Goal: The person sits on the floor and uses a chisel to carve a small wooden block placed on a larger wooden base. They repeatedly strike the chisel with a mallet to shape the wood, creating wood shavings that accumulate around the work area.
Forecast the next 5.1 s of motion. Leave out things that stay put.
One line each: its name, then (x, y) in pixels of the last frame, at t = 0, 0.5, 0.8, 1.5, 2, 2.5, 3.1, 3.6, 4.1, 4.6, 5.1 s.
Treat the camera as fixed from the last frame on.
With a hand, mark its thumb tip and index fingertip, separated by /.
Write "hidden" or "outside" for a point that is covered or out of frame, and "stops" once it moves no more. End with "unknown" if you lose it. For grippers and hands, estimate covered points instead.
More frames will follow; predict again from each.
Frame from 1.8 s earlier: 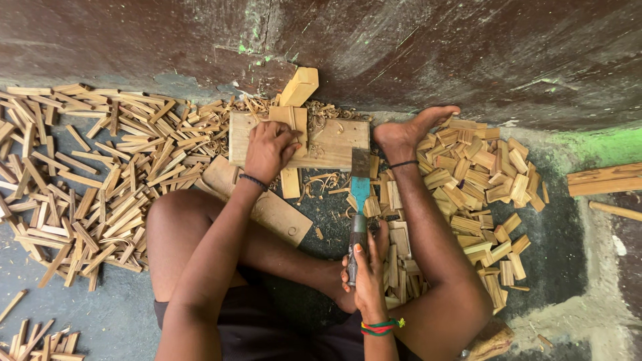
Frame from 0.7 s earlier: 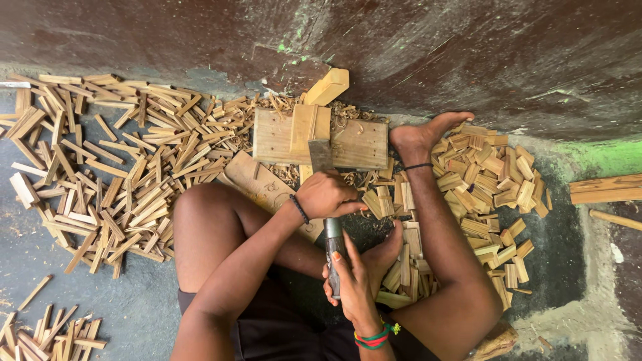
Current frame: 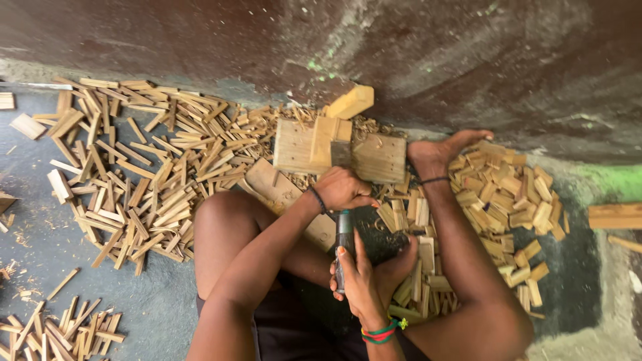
wide chisel with teal blade: (344, 211) (340, 190) (376, 190) (372, 183) (366, 191) (371, 200) (356, 209) (352, 212) (365, 214) (366, 219) (354, 221)
left hand: (375, 205)/(356, 198) (371, 182)/(356, 176) (397, 204)/(398, 180) outside (341, 189)/(334, 178) (333, 149)/(324, 131) (329, 155)/(324, 129) (332, 164)/(316, 124) (331, 166)/(315, 122) (328, 154)/(316, 121) (381, 214)/(370, 202)
right hand: (426, 179)/(424, 170) (500, 135)/(470, 140) (471, 123)/(507, 133) (494, 114)/(481, 135) (492, 135)/(470, 148) (498, 139)/(475, 144) (500, 137)/(477, 142) (500, 141)/(477, 147) (507, 135)/(483, 140) (366, 259)/(375, 239) (357, 265)/(364, 242)

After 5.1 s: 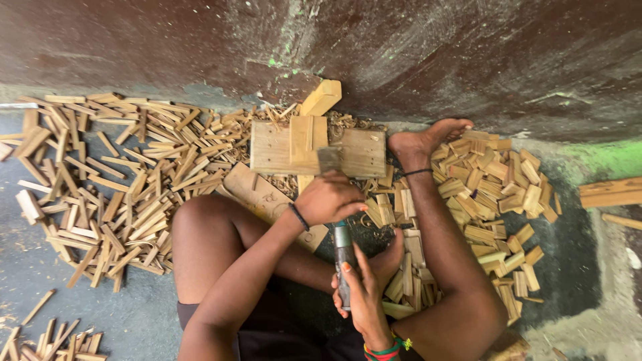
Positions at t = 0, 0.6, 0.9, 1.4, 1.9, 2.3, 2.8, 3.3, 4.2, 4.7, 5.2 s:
wide chisel with teal blade: (339, 221) (336, 221) (332, 216) (326, 208) (324, 188) (343, 186) (344, 210) (338, 210) (351, 217) (339, 221) (334, 222)
left hand: (365, 211)/(354, 200) (361, 207)/(350, 204) (360, 204)/(347, 202) (354, 198)/(339, 194) (352, 174)/(336, 171) (340, 173)/(334, 163) (322, 158)/(317, 135) (321, 155)/(318, 141) (370, 205)/(362, 176) (374, 211)/(355, 208) (370, 211)/(346, 208)
right hand: (346, 265)/(353, 241) (345, 262)/(348, 240) (337, 260)/(342, 237) (443, 138)/(435, 138) (477, 120)/(451, 125) (340, 230)/(344, 213) (341, 251)/(349, 235) (337, 250)/(344, 233) (354, 262)/(358, 242) (346, 265)/(347, 245) (341, 267)/(341, 251)

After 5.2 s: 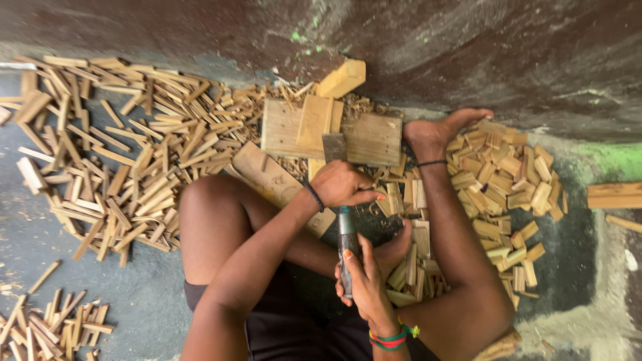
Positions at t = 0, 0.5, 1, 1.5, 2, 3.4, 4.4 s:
wide chisel with teal blade: (343, 207) (338, 200) (337, 169) (374, 198) (349, 209) (346, 206) (343, 206)
left hand: (381, 198)/(356, 194) (375, 194)/(353, 188) (375, 161)/(362, 154) (413, 193)/(401, 184) (385, 199)/(373, 195) (379, 196)/(366, 193) (375, 196)/(356, 193)
right hand: (347, 252)/(347, 236) (332, 247)/(334, 233) (328, 206)/(329, 204) (374, 237)/(370, 232) (351, 248)/(347, 243) (351, 248)/(344, 242) (349, 246)/(342, 239)

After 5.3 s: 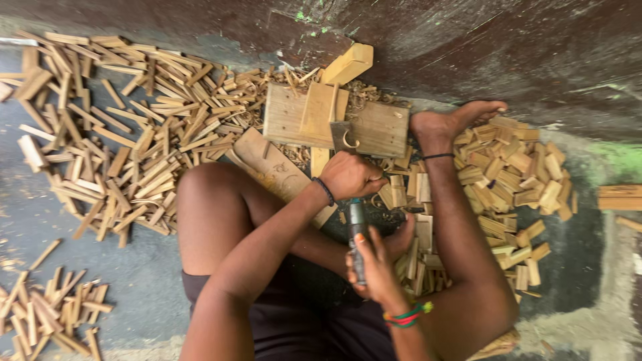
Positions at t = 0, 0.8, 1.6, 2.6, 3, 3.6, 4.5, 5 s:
wide chisel with teal blade: (354, 199) (347, 177) (373, 185) (346, 193) (343, 193) (340, 160) (367, 184) (368, 186)
left hand: (385, 183)/(367, 182) (378, 162)/(364, 161) (412, 189)/(394, 179) (381, 185)/(362, 184) (376, 183)/(357, 183) (372, 151)/(358, 148) (333, 132)/(329, 103) (331, 127)/(323, 101)
right hand: (360, 237)/(363, 226) (344, 215)/(342, 217) (367, 224)/(364, 224) (343, 234)/(343, 232) (336, 232)/(337, 234) (334, 193)/(335, 195) (356, 221)/(358, 218) (356, 231)/(378, 210)

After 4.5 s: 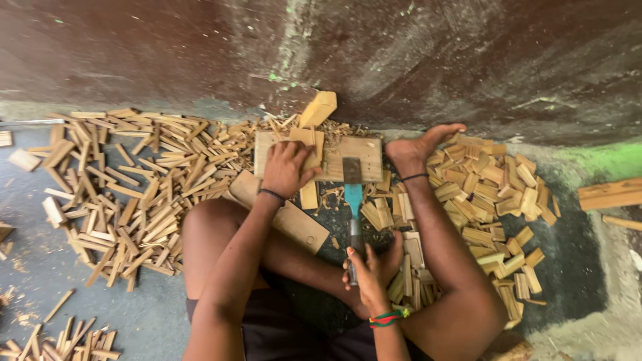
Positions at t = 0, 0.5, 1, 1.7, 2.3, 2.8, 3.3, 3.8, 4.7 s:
wide chisel with teal blade: (355, 214) (357, 215) (358, 216) (326, 220) (320, 206) (318, 197) (332, 188) (373, 209) (356, 192)
thin wooden stick: (313, 139) (311, 143) (309, 146) (306, 139) (306, 139) (306, 139) (306, 139) (309, 141) (245, 169)
left hand: (317, 169)/(311, 145) (314, 166)/(305, 144) (321, 169)/(304, 139) (351, 209)/(343, 201) (340, 192)/(329, 188) (337, 181)/(331, 178) (332, 184)/(327, 173) (310, 157)/(292, 145) (234, 181)/(233, 173)
right hand: (349, 250)/(352, 247) (350, 259)/(370, 237) (355, 263)/(371, 237) (335, 259)/(341, 234) (327, 245)/(333, 221) (327, 233)/(332, 209) (336, 234)/(345, 209) (365, 246)/(378, 229) (346, 221)/(351, 212)

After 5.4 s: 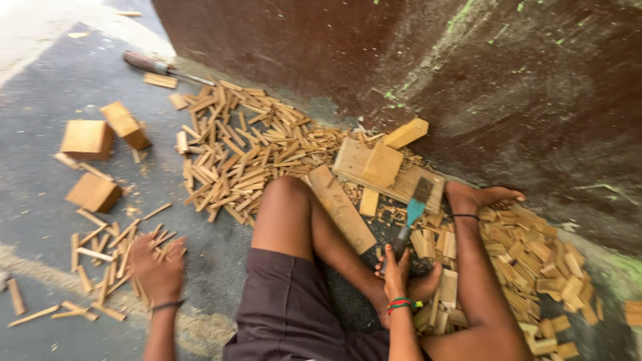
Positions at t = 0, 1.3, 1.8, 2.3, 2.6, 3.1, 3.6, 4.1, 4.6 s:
wide chisel with teal blade: (409, 223) (406, 234) (410, 237) (411, 240) (417, 241) (420, 243) (414, 235) (399, 235) (390, 238)
thin wooden stick: hidden hidden hidden hidden hidden hidden (288, 133) (368, 167) (379, 171)
left hand: (178, 235)/(149, 233) (375, 193)/(374, 165) (387, 195)/(382, 163) (275, 131)/(283, 128) (216, 116)/(210, 112) (236, 155)/(217, 129) (295, 150)/(286, 115) (366, 184)/(372, 153) (372, 185)/(380, 155)
right hand: (387, 242)/(396, 241) (383, 256)/(387, 257) (387, 258)/(391, 260) (387, 257)/(392, 259) (392, 258)/(398, 259) (393, 260)/(401, 262) (389, 252)/(391, 257) (374, 255)/(377, 258) (366, 259)/(371, 260)

